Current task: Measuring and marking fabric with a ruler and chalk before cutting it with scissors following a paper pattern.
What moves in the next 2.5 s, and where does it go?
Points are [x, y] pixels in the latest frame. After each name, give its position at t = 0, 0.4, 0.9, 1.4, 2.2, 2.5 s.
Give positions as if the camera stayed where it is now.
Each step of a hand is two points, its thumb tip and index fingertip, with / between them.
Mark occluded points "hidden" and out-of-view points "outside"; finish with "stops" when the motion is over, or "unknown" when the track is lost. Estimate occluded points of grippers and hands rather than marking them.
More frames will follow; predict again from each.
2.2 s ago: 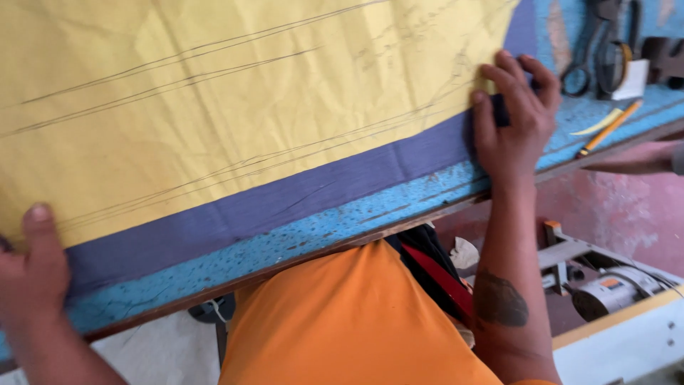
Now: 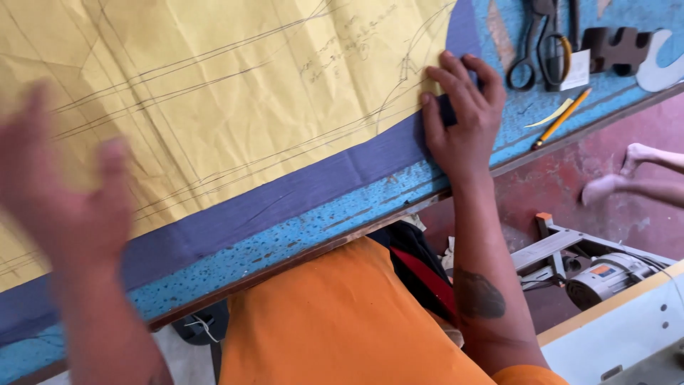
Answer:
yellow paper pattern: [198, 96] [207, 79] stops
right hand: [426, 90]/[429, 70] [424, 91]/[431, 65] [314, 85]/[300, 22] [581, 4]/outside [585, 88]/[588, 44] [603, 80]/[618, 22]

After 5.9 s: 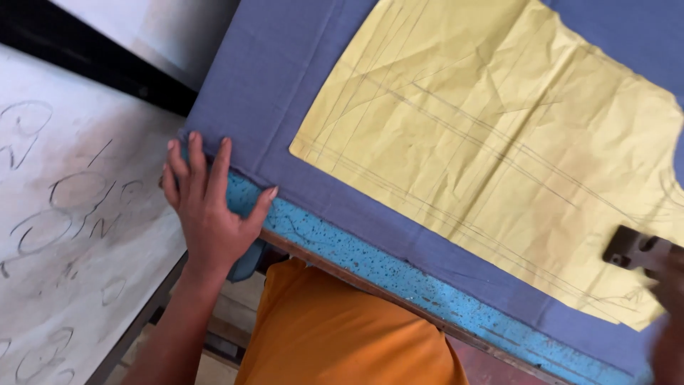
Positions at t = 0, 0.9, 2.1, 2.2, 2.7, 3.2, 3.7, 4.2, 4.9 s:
dark notched metal weight: hidden [633, 252] [633, 252] [633, 252] [654, 259] [623, 245] [638, 250] stops
long-shackle padlock: hidden [431, 111] [419, 122] stops
left hand: [272, 187]/[225, 141] [413, 85]/[428, 60] [528, 128]/[550, 104] [556, 166]/[576, 144] [680, 279]/outside [675, 280]/outside outside [680, 285]/outside [675, 290]/outside

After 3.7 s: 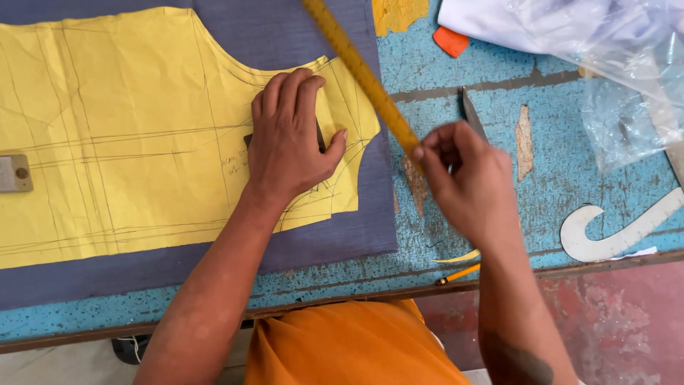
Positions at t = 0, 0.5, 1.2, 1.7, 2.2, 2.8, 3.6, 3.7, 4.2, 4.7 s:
yellow wooden ruler: [358, 71] [327, 98] [337, 106] [339, 109] [341, 110] [339, 112] [338, 114] [337, 115] [339, 110] [335, 106]
orange tailor's chalk: [451, 42] [451, 42] [450, 40] [428, 57] [375, 100] [353, 105] [343, 81] [352, 105] [372, 197] [372, 187]
yellow paper pattern: [139, 139] [139, 139] [139, 139] [139, 139] [162, 143] [160, 147] [160, 149] [159, 150] [139, 135] [139, 135]
left hand: [341, 133]/[320, 85] [356, 143]/[318, 73] [364, 149]/[322, 70] [365, 147]/[323, 69] [363, 146]/[323, 69] [362, 148]/[343, 82] [361, 151]/[329, 95] [360, 150]/[328, 95] [362, 148]/[333, 63] [303, 162]/[295, 115]
right hand: [419, 148]/[429, 152] [399, 169]/[400, 161] [450, 46]/[460, 45] [427, 68]/[443, 73] [382, 100]/[377, 99] [362, 100]/[364, 102] [356, 82]/[345, 75] [361, 104]/[353, 96] [389, 187]/[365, 161] [388, 172]/[369, 130]

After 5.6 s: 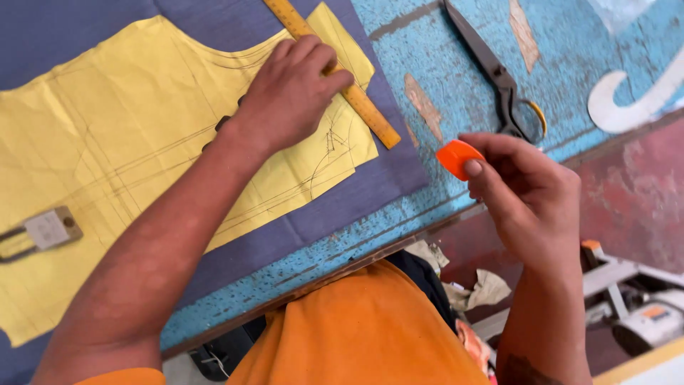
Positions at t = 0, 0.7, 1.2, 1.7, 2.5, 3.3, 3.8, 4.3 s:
yellow wooden ruler: [325, 66] [316, 134] [318, 122] [322, 122] [321, 123] [323, 120] [310, 121] [319, 121]
orange tailor's chalk: [460, 159] [397, 271] [366, 185] [353, 157] hidden [373, 69] [369, 133] hidden
yellow paper pattern: [155, 160] [155, 160] [155, 160] [150, 142] [153, 138] [145, 140] [141, 152] [150, 150]
left hand: [311, 86]/[337, 84] [339, 105]/[324, 95] [290, 181]/[343, 95] [297, 178]/[346, 85] [300, 178]/[346, 84] [299, 177]/[346, 85] [306, 184]/[321, 84] [327, 186]/[322, 86]
right hand: [468, 160]/[466, 144] [402, 277]/[407, 273] [365, 194]/[376, 177] [345, 158]/[356, 154] [322, 142]/[339, 131] [382, 71]/[375, 99] [367, 141]/[369, 136] [357, 134]/[360, 129]

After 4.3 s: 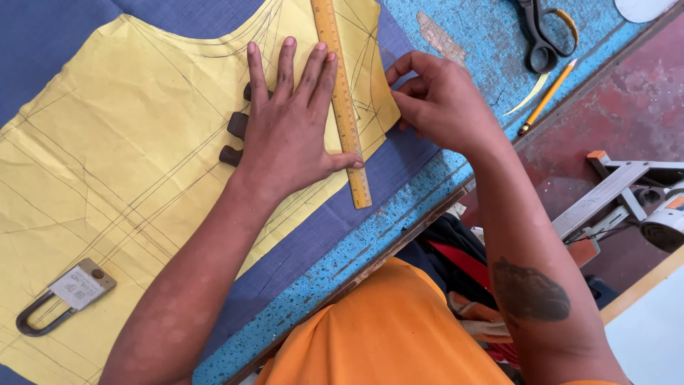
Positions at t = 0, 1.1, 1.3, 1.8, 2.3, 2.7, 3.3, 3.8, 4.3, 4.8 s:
yellow wooden ruler: [339, 94] [338, 96] [340, 94] [338, 97] [341, 98] [339, 102] [333, 119] [332, 123] [326, 118] [326, 114]
orange tailor's chalk: hidden hidden hidden [373, 82] [370, 87] [393, 143] stops
left hand: [364, 163]/[334, 52] [362, 163]/[330, 53] [364, 163]/[331, 52] [368, 160]/[326, 53] [372, 161]/[324, 52] [370, 163]/[327, 51] [323, 177]/[354, 68] [315, 180]/[357, 75] [307, 175]/[355, 73] [300, 172]/[353, 71]
right hand: [386, 96]/[387, 90] [388, 98]/[373, 82] [379, 96]/[372, 81] [375, 90]/[364, 70] [377, 96]/[364, 83] [397, 144]/[397, 126] [397, 144]/[401, 147] [386, 157]/[392, 144] [384, 156]/[394, 142] [389, 156]/[401, 141]

